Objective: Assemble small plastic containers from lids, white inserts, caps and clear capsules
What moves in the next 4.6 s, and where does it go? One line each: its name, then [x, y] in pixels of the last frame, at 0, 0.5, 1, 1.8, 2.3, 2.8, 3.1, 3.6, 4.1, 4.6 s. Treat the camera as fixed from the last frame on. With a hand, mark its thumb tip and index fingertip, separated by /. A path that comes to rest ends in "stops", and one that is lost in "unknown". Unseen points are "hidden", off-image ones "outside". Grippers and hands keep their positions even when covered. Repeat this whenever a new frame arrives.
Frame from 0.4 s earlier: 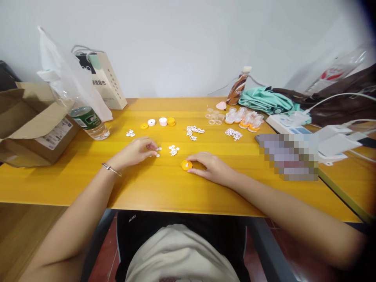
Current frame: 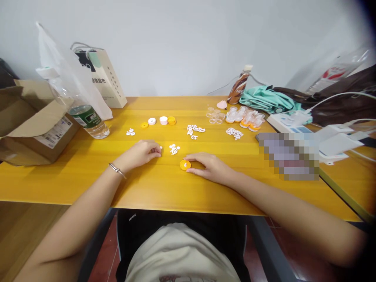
small white round insert: [164, 158] [172, 162] [181, 167] [181, 167] [181, 166] [181, 166] [181, 165] [182, 165] hidden hidden
small white round insert: hidden hidden hidden [157, 149] [168, 155] [180, 162] [188, 166] [188, 166] [188, 167] [192, 164]
left hand: [160, 154]/[160, 155] [178, 163]/[181, 164] [176, 164]/[180, 163] [158, 154]/[158, 155] [190, 158]/[193, 157] [186, 176]/[184, 162] [187, 174]/[185, 164] [185, 172]/[188, 163] [184, 174]/[191, 160] [190, 167]/[194, 155]
right hand: [189, 170]/[185, 161] [188, 171]/[183, 162] [188, 172]/[183, 163] [191, 165]/[188, 156] [196, 159]/[192, 156] [193, 166]/[188, 167] [192, 167]/[188, 169] [193, 170]/[190, 173] [194, 163]/[192, 160] [192, 159]/[189, 158]

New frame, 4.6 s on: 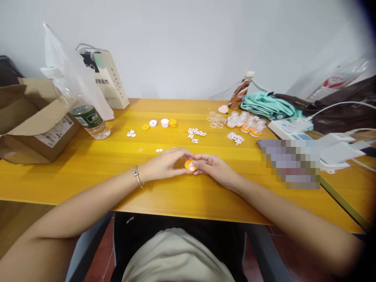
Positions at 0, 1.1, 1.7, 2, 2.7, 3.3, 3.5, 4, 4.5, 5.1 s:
left hand: [190, 172]/[195, 159] [191, 159]/[187, 159] [190, 158]/[187, 158] [188, 155]/[187, 157] [186, 158]/[186, 159] [190, 160]/[187, 155] [190, 160]/[187, 156] [191, 159]/[188, 158] [189, 162]/[193, 159] [184, 166]/[187, 168]
right hand: [193, 163]/[190, 162] [192, 158]/[197, 157] [192, 157]/[197, 155] [192, 157]/[194, 155] [191, 159]/[196, 156] [192, 158]/[192, 156] [195, 155]/[190, 154] [194, 158]/[190, 154] [192, 164]/[194, 158] [190, 169]/[192, 160]

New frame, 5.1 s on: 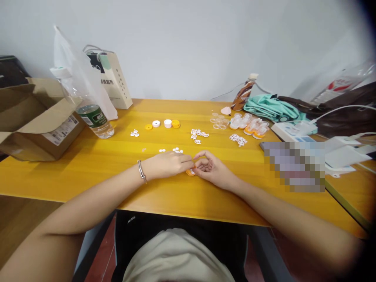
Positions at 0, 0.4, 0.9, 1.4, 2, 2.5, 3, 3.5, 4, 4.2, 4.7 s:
orange round lid: [191, 171] [191, 171] [193, 173] [193, 164] [193, 160] [194, 158] [196, 156] [198, 155] hidden hidden hidden
white round cap: [168, 122] [168, 122] [168, 122] [168, 122] [168, 122] [174, 124] [187, 146] [192, 152] [192, 157] stops
left hand: [187, 167]/[190, 168] [188, 171]/[188, 169] [186, 173]/[189, 172] [187, 167]/[192, 166] [169, 124]/[169, 118] [172, 122]/[175, 118] [184, 149]/[191, 140] [191, 157]/[196, 147] [192, 162]/[198, 153] stops
right hand: [193, 170]/[196, 160] [194, 170]/[197, 161] [196, 172]/[199, 161] [196, 165]/[194, 157] [195, 162]/[193, 154] [197, 161]/[194, 153] [199, 160]/[197, 152] [198, 160]/[198, 152] [197, 162]/[196, 153] [196, 163]/[197, 156] [199, 160]/[198, 153]

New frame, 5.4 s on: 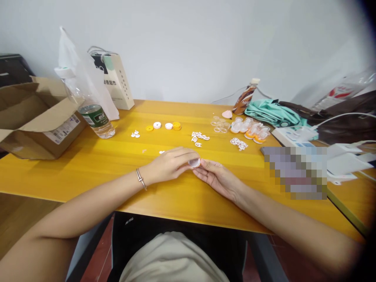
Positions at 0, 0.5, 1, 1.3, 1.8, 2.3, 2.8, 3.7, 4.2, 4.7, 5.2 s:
white round cap: [194, 163] [193, 163] [193, 167] [191, 170] stops
white perforated plastic piece: hidden hidden hidden hidden hidden hidden [208, 149] [195, 153] stops
white perforated plastic piece: hidden hidden hidden hidden hidden hidden [194, 140] [190, 151] [190, 153] [191, 153] [193, 156]
left hand: [193, 167]/[201, 159] [192, 166]/[199, 160] [193, 174]/[199, 164] [191, 177]/[197, 170] [194, 166]/[196, 158] [195, 138]/[200, 139] [194, 140]/[195, 142] [190, 154]/[196, 149] [190, 158]/[196, 151] stops
right hand: [201, 160]/[198, 160] [200, 160]/[197, 160] [200, 161]/[197, 164] [232, 139]/[230, 135] [228, 144]/[225, 143] [217, 151]/[212, 149] [213, 147]/[211, 144] [198, 152]/[196, 144] [197, 154]/[195, 144] [198, 154]/[196, 144] [196, 157]/[195, 145]

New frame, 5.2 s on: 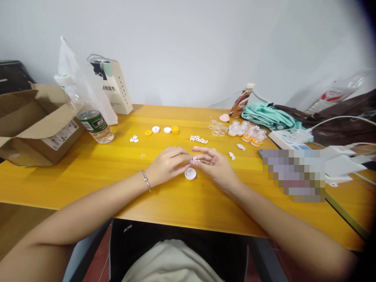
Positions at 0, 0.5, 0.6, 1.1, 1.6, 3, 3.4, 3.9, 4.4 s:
white perforated plastic piece: [194, 160] [193, 160] [196, 159] [214, 141] [202, 151] [196, 154] stops
white perforated plastic piece: [192, 161] [190, 162] [191, 159] [195, 155] [198, 150] hidden hidden hidden hidden
white perforated plastic piece: hidden [196, 148] [196, 148] [196, 148] hidden [193, 154] stops
left hand: [190, 165]/[194, 158] [188, 165]/[193, 158] [188, 163]/[192, 159] [188, 152]/[191, 148] [197, 152]/[196, 152] [191, 157]/[192, 153] [193, 158]/[196, 154] [195, 161]/[198, 155] [196, 157]/[196, 154]
right hand: [194, 162]/[194, 150] [195, 160]/[195, 155] [193, 163]/[193, 156] [215, 141]/[215, 136] [202, 154]/[199, 145] [196, 158]/[195, 151] [197, 158]/[196, 152] [197, 156]/[198, 149] [198, 157]/[207, 152]

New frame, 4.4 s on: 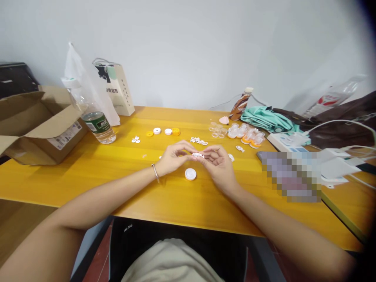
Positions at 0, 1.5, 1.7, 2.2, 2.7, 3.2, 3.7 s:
white round cap: [190, 174] [190, 174] [190, 174] [190, 173] [190, 173] [190, 171] [195, 165]
white perforated plastic piece: [198, 156] [192, 151] [190, 160] [191, 168] [191, 169] [191, 168] [195, 163]
left hand: [196, 158]/[196, 155] [193, 150]/[195, 148] [191, 160]/[194, 154] [192, 169]/[190, 167] [193, 172]/[189, 170] [193, 171]/[188, 168] [195, 163]/[193, 155]
right hand: [198, 157]/[206, 152] [196, 162]/[197, 155] [194, 181]/[194, 163] [192, 179]/[192, 171] [190, 178]/[195, 172] [189, 177]/[193, 170] [192, 172]/[192, 165]

